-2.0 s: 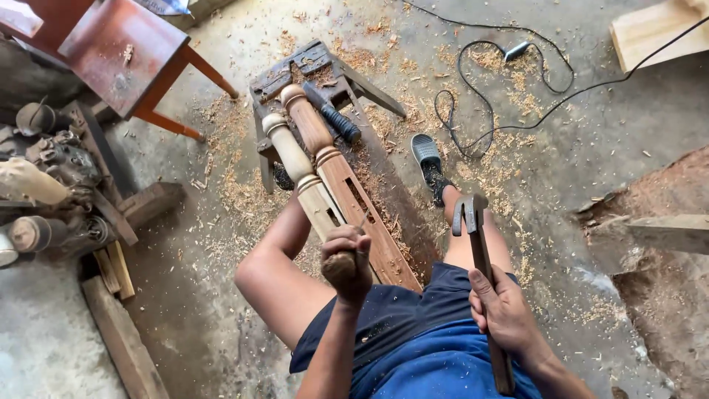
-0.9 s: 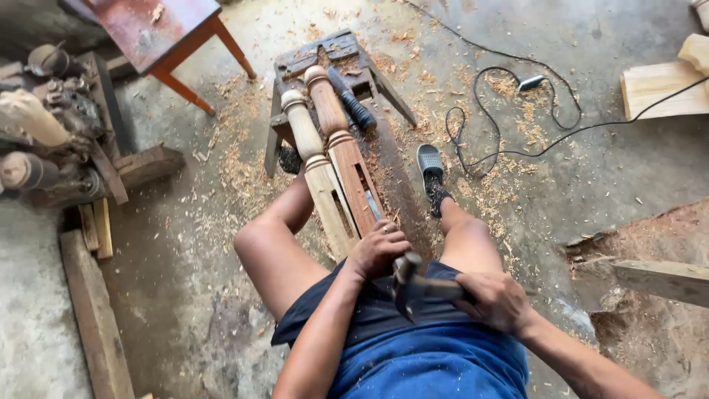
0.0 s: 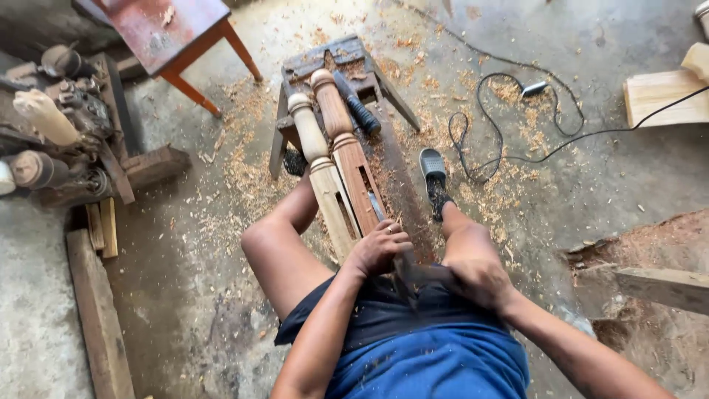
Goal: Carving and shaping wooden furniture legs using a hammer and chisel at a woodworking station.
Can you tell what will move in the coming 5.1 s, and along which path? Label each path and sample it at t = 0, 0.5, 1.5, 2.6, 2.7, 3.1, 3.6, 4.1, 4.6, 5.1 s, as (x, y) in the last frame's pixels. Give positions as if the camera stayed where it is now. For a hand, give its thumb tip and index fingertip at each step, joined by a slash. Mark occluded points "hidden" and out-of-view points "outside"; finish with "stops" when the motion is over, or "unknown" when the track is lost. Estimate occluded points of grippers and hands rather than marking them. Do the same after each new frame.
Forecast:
claw hammer: (434, 274) (470, 240) (443, 269) (428, 254) (431, 249) (446, 269) (428, 275) (454, 270) (473, 259) (447, 216)
wooden-handled chisel: (388, 231) (330, 149) (385, 226) (383, 218) (364, 202) (384, 226) (386, 221) (368, 196) (334, 135) (341, 144)
left hand: (402, 255)/(406, 252) (349, 142)/(346, 134) (398, 253)/(409, 247) (394, 232)/(401, 226) (383, 191)/(385, 185) (405, 247)/(401, 247) (404, 242)/(407, 238) (379, 187)/(374, 184) (360, 120)/(349, 128) (366, 131)/(350, 130)
right hand: (456, 295)/(461, 280) (455, 247)/(466, 229) (457, 278)/(453, 268) (425, 256)/(434, 241) (426, 258)/(440, 248) (443, 283)/(454, 275) (429, 273)/(444, 263) (441, 260)/(453, 255) (462, 272)/(474, 269) (432, 227)/(443, 224)

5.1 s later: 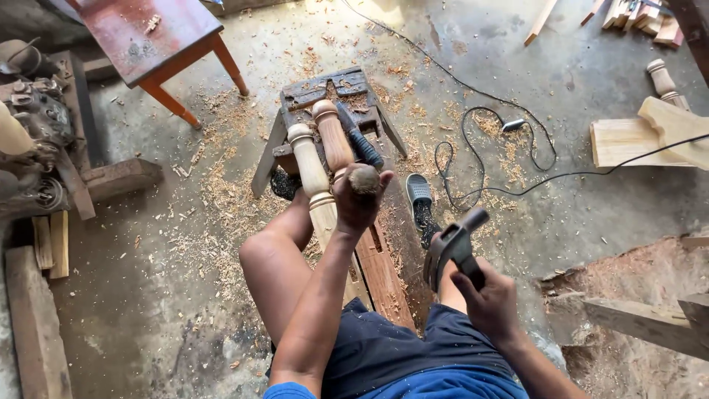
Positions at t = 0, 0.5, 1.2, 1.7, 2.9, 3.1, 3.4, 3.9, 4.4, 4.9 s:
claw hammer: (468, 264) (474, 242) (477, 225) (476, 225) (505, 296) (494, 288) (492, 256) (484, 195) (449, 194) (492, 280)
wooden-handled chisel: (362, 185) (370, 179) (380, 183) (372, 182) (360, 152) (352, 149) (365, 150) (380, 179) (387, 210) (375, 161)
left hand: (390, 174)/(371, 171) (400, 167)/(382, 167) (405, 174)/(387, 169) (396, 174)/(379, 168) (383, 148)/(377, 155) (375, 140)/(367, 141) (385, 142)/(374, 138) (401, 173)/(386, 165) (398, 199)/(388, 190) (393, 151)/(384, 150)
right hand: (454, 275)/(462, 270) (458, 254)/(465, 248) (464, 240)/(457, 224) (441, 225)/(444, 210) (512, 279)/(501, 298) (496, 275)/(486, 293) (495, 240)/(483, 260) (506, 191)/(465, 204) (437, 199)/(448, 200) (489, 264)/(483, 284)

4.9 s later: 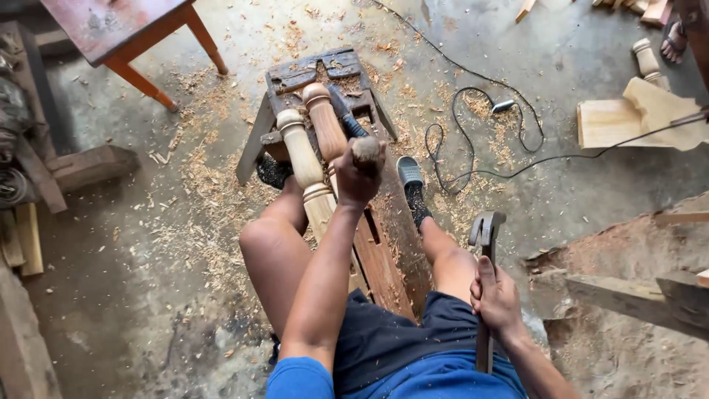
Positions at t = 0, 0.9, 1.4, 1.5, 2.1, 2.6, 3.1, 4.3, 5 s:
claw hammer: (486, 277) (504, 299) (482, 280) (479, 266) (410, 161) (493, 289) (495, 289) (481, 293) (498, 284)
wooden-handled chisel: (364, 157) (340, 152) (347, 153) (348, 152) (349, 152) (346, 124) (386, 180) (411, 268) (402, 271)
left hand: (385, 146)/(374, 145) (361, 134)/(353, 147) (370, 137)/(359, 137) (369, 137)/(357, 136) (368, 152)/(334, 144) (361, 109)/(348, 112) (405, 195)/(388, 181) (441, 293)/(432, 286) (424, 284)/(427, 279)
right hand: (484, 261)/(476, 281) (510, 285)/(497, 304) (483, 260)/(470, 278) (481, 249)/(467, 267) (403, 171)/(425, 177) (487, 267)/(483, 288) (497, 265)/(487, 284) (482, 270)/(471, 286) (494, 297)/(490, 279)

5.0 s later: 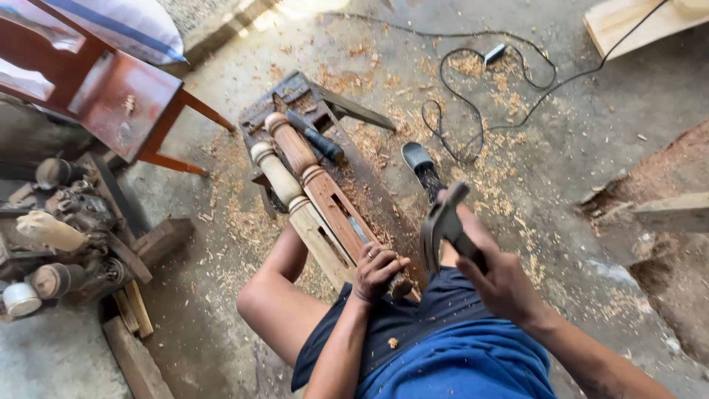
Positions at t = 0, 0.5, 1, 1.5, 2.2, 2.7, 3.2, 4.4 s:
claw hammer: (465, 246) (443, 302) (430, 284) (437, 296) (448, 258) (452, 269) (443, 297) (444, 303)
wooden-handled chisel: (380, 258) (377, 259) (374, 253) (378, 256) (324, 202) (384, 268) (376, 260) (373, 244)
left hand: (406, 265)/(405, 260) (403, 276)/(405, 260) (393, 265)/(402, 257) (400, 266)/(402, 257) (351, 198)/(339, 196) (412, 273)/(400, 269) (401, 270)/(398, 263) (393, 258)/(400, 251)
right hand: (460, 260)/(461, 244) (454, 300)/(446, 287) (442, 288)/(440, 272) (439, 287)/(440, 275) (446, 279)/(453, 268) (447, 282)/(452, 270) (437, 312)/(445, 291) (445, 295)/(447, 277)

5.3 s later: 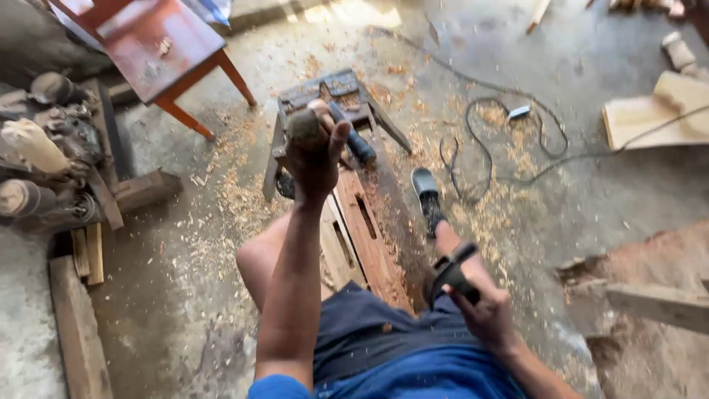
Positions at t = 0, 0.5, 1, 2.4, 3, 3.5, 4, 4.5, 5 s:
claw hammer: (461, 284) (466, 280) (410, 179) (491, 285) (356, 206) (373, 182) (423, 210) (454, 230) (429, 213)
wooden-handled chisel: (310, 135) (355, 170) (363, 188) (333, 189) (344, 191) (352, 193) (357, 189) (330, 163) (328, 179)
left hand: (345, 124)/(334, 133) (376, 161)/(364, 159) (380, 182)/(376, 180) (353, 169)/(349, 174) (357, 173)/(343, 169) (367, 179)/(359, 168) (368, 155)/(369, 165) (351, 149)/(345, 159) (347, 161)/(342, 167)
right hand: (448, 295)/(456, 290) (454, 285)/(464, 274) (406, 194)/(415, 194) (494, 258)/(485, 279) (351, 217)/(374, 203) (369, 198)/(393, 191) (410, 233)/(420, 236) (447, 242)/(441, 252) (419, 228)/(418, 230)

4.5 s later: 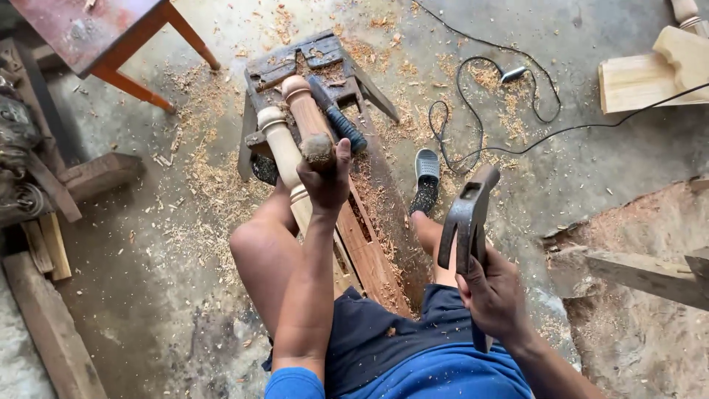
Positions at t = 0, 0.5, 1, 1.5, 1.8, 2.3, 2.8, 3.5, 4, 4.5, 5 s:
claw hammer: (473, 244) (454, 239) (382, 211) (457, 244) (493, 240) (465, 232) (410, 191) (380, 178) (450, 227) (467, 277) (496, 280)
wooden-handled chisel: (321, 158) (321, 179) (342, 194) (338, 158) (313, 138) (339, 163) (332, 163) (343, 154) (342, 158) (330, 131) (323, 146)
left hand: (346, 142)/(339, 153) (343, 158)/(337, 164) (360, 184)/(350, 175) (344, 113)/(338, 121) (342, 120)/(334, 128) (359, 146)/(345, 147) (351, 152)/(344, 156) (362, 153)/(349, 150) (361, 144)/(349, 143) (349, 121)/(340, 125) (342, 129)/(337, 138)
right hand: (467, 260)/(457, 265) (445, 262)/(438, 253) (377, 236)/(396, 220) (446, 258)/(450, 264) (485, 242)/(481, 259) (455, 241)/(453, 248) (393, 215)/(412, 203) (371, 198)/(398, 186) (439, 239)/(445, 250) (458, 279)/(453, 287) (493, 263)/(485, 285)

